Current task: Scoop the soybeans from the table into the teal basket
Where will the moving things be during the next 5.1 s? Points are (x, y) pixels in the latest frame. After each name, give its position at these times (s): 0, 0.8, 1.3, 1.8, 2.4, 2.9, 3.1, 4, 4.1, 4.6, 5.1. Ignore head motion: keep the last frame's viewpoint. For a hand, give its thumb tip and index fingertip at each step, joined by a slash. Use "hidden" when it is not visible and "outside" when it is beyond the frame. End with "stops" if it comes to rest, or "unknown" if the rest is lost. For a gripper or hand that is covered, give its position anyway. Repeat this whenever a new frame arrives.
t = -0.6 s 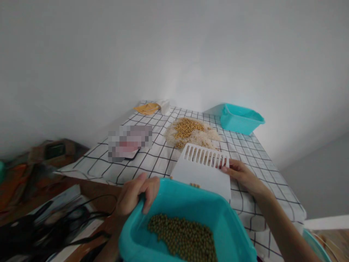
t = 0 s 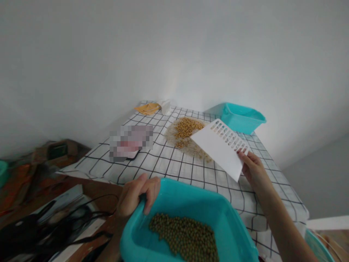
white slotted plastic scraper: (222, 148) (231, 122) (196, 113) (191, 121) (205, 115) (252, 123) (255, 143) (225, 143) (225, 144) (220, 143) (221, 141)
teal basket with soybeans: (188, 224) (180, 207) (172, 206) (173, 208) (173, 210) (170, 209) (170, 209) (170, 215) stops
left hand: (146, 173)/(145, 219) (137, 166)/(133, 207) (132, 164)/(126, 205) (132, 165)/(128, 206) (133, 164)/(131, 207) (133, 165)/(132, 206) (132, 166)/(131, 205) (133, 166)/(130, 209) stops
right hand: (238, 153)/(233, 152) (244, 127)/(242, 127) (207, 113)/(206, 113) (204, 119)/(201, 119) (218, 118)/(216, 116) (260, 129)/(260, 131) (261, 147)/(261, 148) (224, 151)/(227, 148) (225, 151)/(227, 149) (219, 154)/(222, 151) (221, 153)/(224, 151)

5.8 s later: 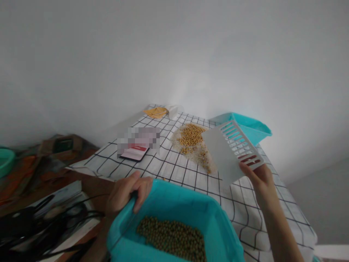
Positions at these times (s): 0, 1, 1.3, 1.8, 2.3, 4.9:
white slotted plastic scraper: (231, 151) (193, 169) (197, 170) (253, 164) (244, 165) (254, 187)
teal basket with soybeans: (174, 226) (175, 226) (175, 226) (178, 226) (189, 226) (186, 235)
left hand: (140, 170)/(136, 215) (140, 170)/(136, 215) (139, 170)/(136, 216) (144, 171)/(139, 216) (152, 177)/(146, 222) (148, 176)/(144, 221)
right hand: (239, 163)/(238, 158) (210, 169)/(205, 165) (214, 169)/(207, 165) (265, 167)/(264, 167) (258, 170)/(257, 171) (275, 202)/(269, 197)

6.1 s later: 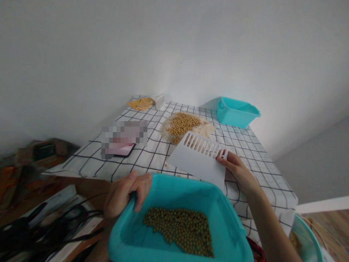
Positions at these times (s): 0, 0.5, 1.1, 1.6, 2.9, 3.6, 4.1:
white slotted plastic scraper: (200, 158) (197, 152) (185, 158) (194, 153) (204, 145) (203, 148) (199, 151)
teal basket with soybeans: (179, 221) (180, 220) (165, 220) (162, 220) (175, 216) stops
left hand: (135, 170)/(136, 216) (135, 171)/(135, 216) (122, 166)/(117, 211) (119, 166)/(115, 211) (132, 169)/(130, 213) stops
right hand: (217, 158)/(212, 155) (214, 151)/(210, 150) (200, 155)/(195, 153) (212, 151)/(206, 151) (220, 145)/(215, 142) (219, 147)/(215, 146) (215, 151)/(209, 150)

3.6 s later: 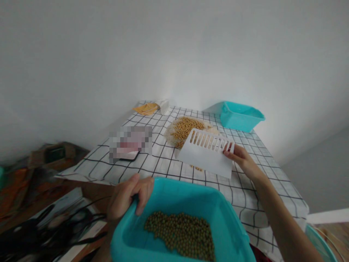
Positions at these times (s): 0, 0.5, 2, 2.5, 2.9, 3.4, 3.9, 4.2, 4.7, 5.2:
white slotted plastic scraper: (207, 152) (203, 155) (209, 147) (207, 149) (209, 147) (238, 156) (241, 179) (234, 152) (218, 156) (211, 159)
teal basket with soybeans: (181, 223) (182, 223) (181, 224) (181, 224) (180, 224) (221, 231) (224, 232) (201, 228) (179, 224) (178, 224)
left hand: (138, 175)/(137, 220) (138, 173)/(136, 218) (138, 174)/(137, 220) (138, 174)/(138, 220) (138, 172)/(138, 218) (177, 173)/(176, 218) (176, 183)/(179, 226) (152, 177)/(154, 223) (134, 174)/(134, 219) (134, 173)/(132, 219)
right hand: (224, 152)/(219, 151) (219, 155)/(214, 154) (225, 148)/(221, 144) (224, 149)/(219, 147) (226, 149)/(221, 145) (259, 161)/(252, 154) (262, 175)/(251, 170) (254, 155)/(247, 151) (235, 155)/(230, 155) (228, 158)/(221, 154)

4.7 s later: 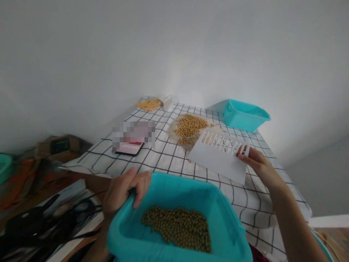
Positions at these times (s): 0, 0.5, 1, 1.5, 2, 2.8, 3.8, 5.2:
white slotted plastic scraper: (220, 154) (214, 157) (211, 160) (219, 125) (209, 102) (190, 120) (199, 136) (221, 128)
teal basket with soybeans: (179, 220) (178, 220) (178, 220) (178, 214) (176, 203) (176, 205) (176, 208) (177, 211)
pile of soybeans and rice: (190, 130) (190, 130) (190, 130) (190, 130) (190, 130) (190, 130) (183, 129) (191, 134)
right hand: (237, 155)/(233, 154) (231, 157)/(224, 153) (231, 159)/(220, 151) (234, 128)/(231, 127) (224, 105)/(222, 103) (206, 121)/(204, 117) (204, 138)/(202, 134) (231, 127)/(231, 126)

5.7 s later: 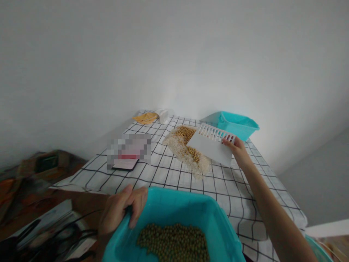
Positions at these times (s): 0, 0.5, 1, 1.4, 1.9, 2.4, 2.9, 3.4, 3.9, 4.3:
white slotted plastic scraper: (213, 143) (211, 145) (205, 148) (204, 150) (203, 152) (203, 153) (203, 157) (201, 164) (199, 172) (197, 172)
teal basket with soybeans: (174, 230) (174, 232) (174, 233) (174, 234) (174, 234) (175, 235) stops
pile of soybeans and rice: (187, 145) (185, 146) (183, 145) (181, 143) (181, 142) (181, 141) (183, 138) (187, 138) stops
right hand: (223, 140)/(223, 139) (223, 142)/(224, 142) (217, 145)/(218, 144) (216, 147)/(216, 145) (215, 148)/(215, 147) (215, 149)/(216, 148) (214, 151)/(215, 150) (212, 158)/(211, 154) (211, 169)/(210, 165) (209, 168)/(207, 166)

